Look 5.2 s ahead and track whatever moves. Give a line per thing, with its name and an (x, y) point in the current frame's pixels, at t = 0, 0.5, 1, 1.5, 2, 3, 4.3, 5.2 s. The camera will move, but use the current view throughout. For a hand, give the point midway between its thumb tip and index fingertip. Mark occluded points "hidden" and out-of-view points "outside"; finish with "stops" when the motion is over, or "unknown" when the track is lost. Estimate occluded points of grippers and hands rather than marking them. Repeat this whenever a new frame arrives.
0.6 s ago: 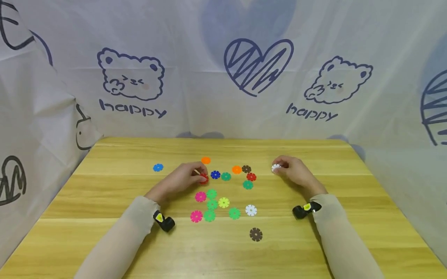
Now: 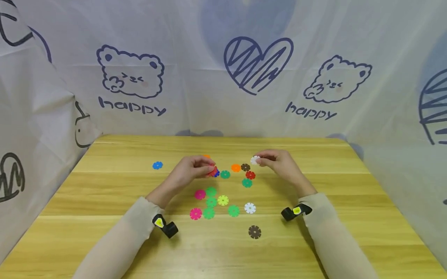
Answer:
red snowflake disc: (212, 170) (217, 169) (219, 172) (220, 175) (218, 178) (213, 169) stops
white snowflake disc: (256, 160) (237, 160) (228, 166) (225, 170) (223, 173) (221, 167) stops
teal green snowflake disc: (247, 183) (247, 183) (247, 183) (247, 183) (247, 183) (247, 183) (241, 172) (234, 166)
right hand: (252, 157) (235, 159) (228, 164) (227, 167) (224, 170) (234, 166) (238, 169) (232, 161)

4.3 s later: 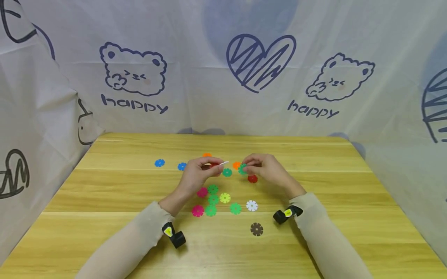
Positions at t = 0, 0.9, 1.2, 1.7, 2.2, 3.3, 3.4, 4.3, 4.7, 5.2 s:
red snowflake disc: (214, 165) (213, 168) (213, 168) (213, 167) (216, 174) (211, 174) (211, 175) (210, 179) stops
white snowflake disc: (223, 163) (226, 165) (226, 167) (226, 166) (225, 168) (220, 169) (220, 169) (217, 174) stops
teal green snowflake disc: (243, 170) (236, 164) (235, 164) (232, 164) (229, 166) (225, 164) (224, 165) (225, 168) stops
red snowflake disc: (252, 178) (252, 178) (252, 178) (252, 178) (252, 178) (252, 178) (251, 178) (248, 170) (238, 164) (235, 165)
right hand: (240, 167) (234, 159) (234, 159) (231, 160) (230, 161) (247, 173) (247, 175) (242, 171) (237, 163) (234, 164)

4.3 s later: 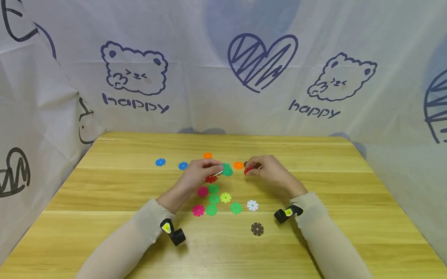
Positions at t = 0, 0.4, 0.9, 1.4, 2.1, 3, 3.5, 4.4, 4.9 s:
red snowflake disc: (249, 170) (239, 164) (236, 165) (235, 168) (234, 171) (231, 165) stops
right hand: (243, 170) (238, 163) (235, 164) (233, 166) (231, 168) (242, 163) (244, 165) (241, 156) (239, 156)

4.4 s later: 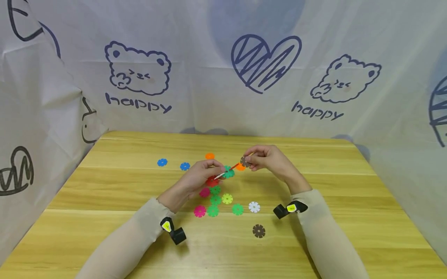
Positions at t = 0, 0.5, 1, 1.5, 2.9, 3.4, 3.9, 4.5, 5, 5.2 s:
red snowflake disc: (212, 181) (213, 182) (211, 180) (211, 180) (209, 182) (207, 185) (211, 188) (211, 189) (215, 190) (215, 190)
red snowflake disc: (235, 166) (235, 166) (232, 166) (231, 165) (229, 164) (226, 166) stops
brown snowflake disc: (245, 161) (242, 161) (239, 162) (237, 159) (234, 158) (231, 159) (231, 159) stops
orange snowflake disc: (240, 167) (240, 167) (240, 167) (240, 167) (240, 167) (240, 167) (239, 166) (242, 166) (240, 156) (238, 157)
left hand: (223, 168) (223, 168) (222, 168) (222, 166) (229, 158) stops
right hand: (243, 156) (241, 157) (238, 157) (236, 156) (234, 155) (236, 159) (238, 164) (239, 164) (239, 156) (238, 156)

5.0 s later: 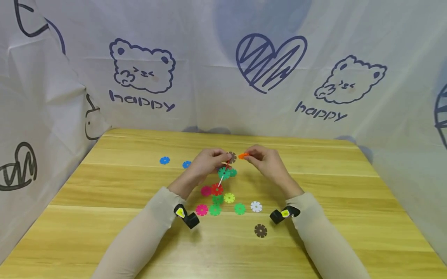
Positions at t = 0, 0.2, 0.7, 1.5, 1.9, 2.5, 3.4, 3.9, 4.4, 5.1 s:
orange snowflake disc: (243, 156) (242, 156) (241, 156) (240, 155) (238, 157) (239, 155) (242, 155) (241, 156) (240, 158) (231, 151)

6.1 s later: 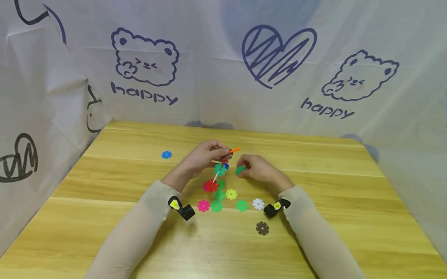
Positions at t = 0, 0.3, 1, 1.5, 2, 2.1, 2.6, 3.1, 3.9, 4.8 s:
red snowflake disc: (212, 186) (209, 185) (208, 184) (208, 184) (203, 182) (203, 182) (210, 188) (217, 196) (216, 198) (213, 200)
white snowflake disc: (216, 177) (214, 177) (214, 177) (213, 177) (208, 176) (208, 175) (215, 182) (219, 189) (217, 189) (216, 191)
teal green snowflake disc: (220, 170) (219, 169) (219, 170) (219, 170) (215, 170) (215, 170) (219, 176) (220, 180) stops
red snowflake disc: (225, 160) (224, 160) (225, 161) (225, 162) (224, 165) (223, 165) (222, 168) (222, 171) (219, 172) (220, 174)
brown snowflake disc: (229, 154) (229, 155) (231, 156) (231, 157) (228, 159) (228, 158) (226, 163) (223, 165) stops
orange snowflake disc: (235, 150) (236, 151) (237, 153) (234, 154) (235, 155) (235, 155) (234, 157) (230, 157) (228, 157) (231, 160)
teal green snowflake disc: (240, 170) (249, 157) (248, 151) (246, 151) (243, 153) (243, 153) (242, 154) (237, 152) (234, 153) (237, 156)
white snowflake disc: (258, 204) (258, 204) (258, 204) (258, 204) (258, 204) (258, 204) (258, 204) (258, 204) (258, 204) (259, 164)
right hand: (235, 170) (244, 157) (246, 146) (245, 149) (242, 150) (241, 151) (240, 150) (242, 152) (250, 201) (253, 164)

